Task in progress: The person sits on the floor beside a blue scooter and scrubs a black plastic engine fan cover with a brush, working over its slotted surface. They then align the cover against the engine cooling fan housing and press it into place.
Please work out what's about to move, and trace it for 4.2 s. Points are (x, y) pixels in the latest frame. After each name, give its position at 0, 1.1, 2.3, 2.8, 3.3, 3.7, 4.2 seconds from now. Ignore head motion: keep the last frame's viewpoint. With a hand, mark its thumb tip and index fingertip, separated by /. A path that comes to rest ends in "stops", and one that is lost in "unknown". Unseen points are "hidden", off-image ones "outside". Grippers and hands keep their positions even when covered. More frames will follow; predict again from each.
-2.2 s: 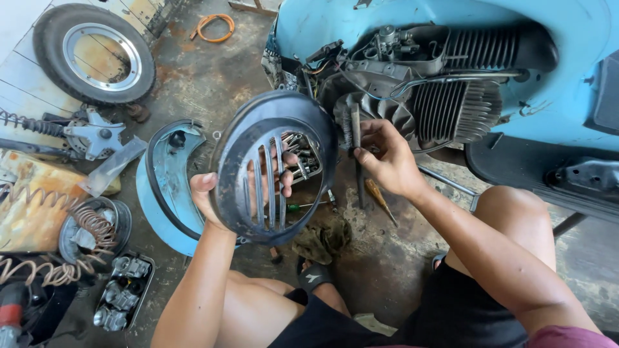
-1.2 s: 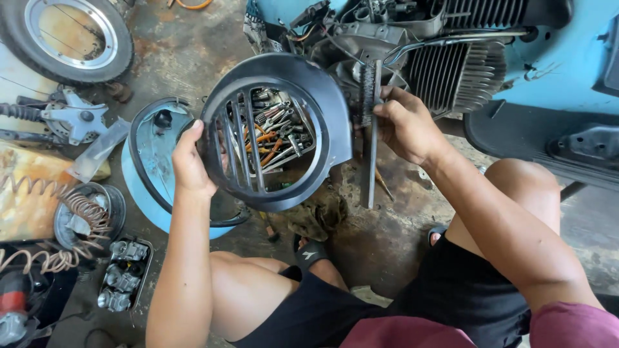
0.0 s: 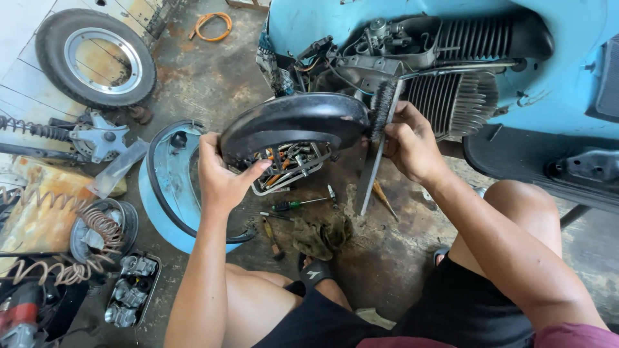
black slotted plastic fan cover: (295, 126) (291, 152) (297, 162) (295, 167) (293, 166) (294, 168) (293, 159)
wooden-handled wire brush: (377, 145) (379, 133) (372, 133) (371, 131) (366, 131) (356, 139) (374, 110)
left hand: (269, 166)/(228, 144) (267, 164)/(244, 174) (287, 172)/(266, 174) (285, 175)/(265, 174) (284, 173)/(264, 173) (285, 174)/(266, 174) (275, 166)/(256, 168)
right hand: (387, 123)/(389, 110) (377, 134)/(387, 110) (369, 145)/(370, 126) (366, 143)/(367, 132) (363, 141)/(362, 132) (356, 149)/(355, 140) (374, 125)/(385, 110)

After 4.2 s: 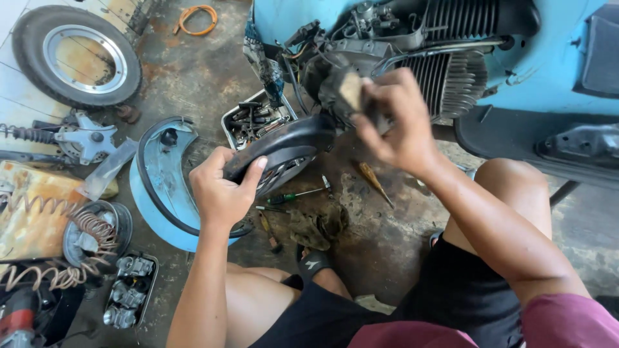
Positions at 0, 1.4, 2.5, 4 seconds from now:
black slotted plastic fan cover: (280, 153) (282, 161) (243, 159) (281, 176)
wooden-handled wire brush: (358, 97) (350, 126) (353, 198) (372, 226)
left hand: (263, 161)/(243, 165) (277, 167)/(255, 167) (231, 159)/(206, 162) (252, 159)/(240, 171)
right hand: (359, 113)/(369, 96) (351, 135)/(350, 128) (347, 203)/(339, 184) (335, 190)/(338, 166)

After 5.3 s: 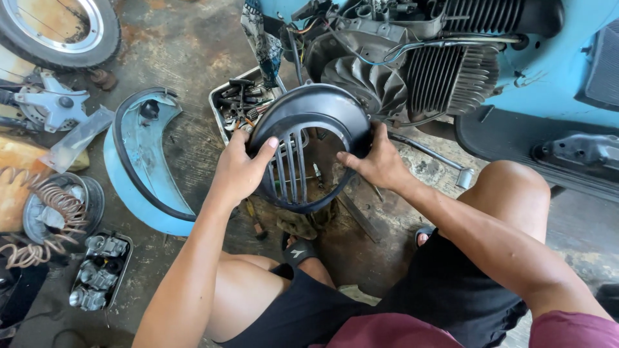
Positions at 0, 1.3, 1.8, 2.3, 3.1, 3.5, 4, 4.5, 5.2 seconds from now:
black slotted plastic fan cover: (309, 147) (371, 136) (358, 135) (352, 117) (338, 99) stops
left hand: (275, 142)/(255, 143) (344, 148)/(318, 123) (341, 143)/(317, 120) (330, 131)/(315, 112) (319, 116)/(308, 103) (319, 114)/(307, 103) (320, 106)/(302, 98) (323, 109)/(303, 94) (326, 108)/(312, 97)
right hand: (337, 154)/(368, 125) (380, 142)/(380, 74) (363, 144)/(356, 86) (357, 119)/(351, 58) (353, 110)/(340, 42) (355, 107)/(339, 45) (359, 108)/(335, 49) (363, 109)/(337, 50) (364, 110)/(337, 53)

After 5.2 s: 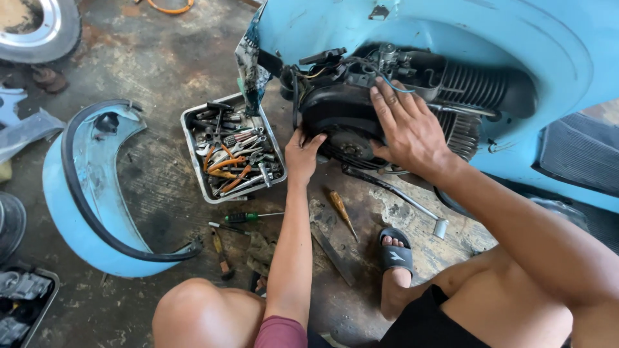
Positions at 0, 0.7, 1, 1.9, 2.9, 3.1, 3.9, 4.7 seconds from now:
black slotted plastic fan cover: (348, 128) (347, 126) (348, 125) (347, 124) (345, 123) (346, 124) (354, 138) (361, 134)
right hand: (377, 142)/(373, 87) (374, 140)/(372, 87) (370, 139)/(377, 87) (373, 140)/(377, 90) (365, 134)/(372, 86) (364, 134)/(373, 87) (372, 125)/(394, 114) (331, 215)/(327, 205)

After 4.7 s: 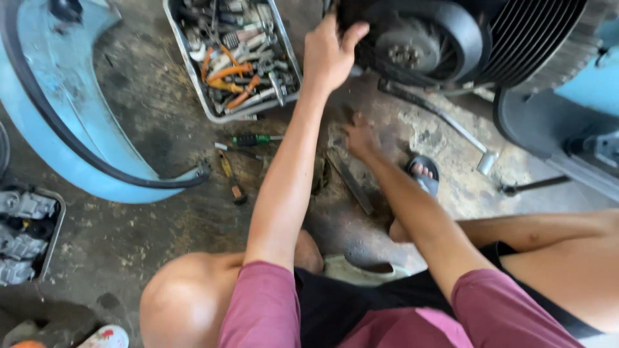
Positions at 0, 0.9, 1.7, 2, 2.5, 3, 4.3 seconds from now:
black slotted plastic fan cover: (414, 39) (411, 17) (420, 17) stops
small black-handled tool: hidden (442, 19) outside outside outside outside outside
right hand: (348, 138)/(343, 125) (426, 7)/outside outside outside outside outside outside

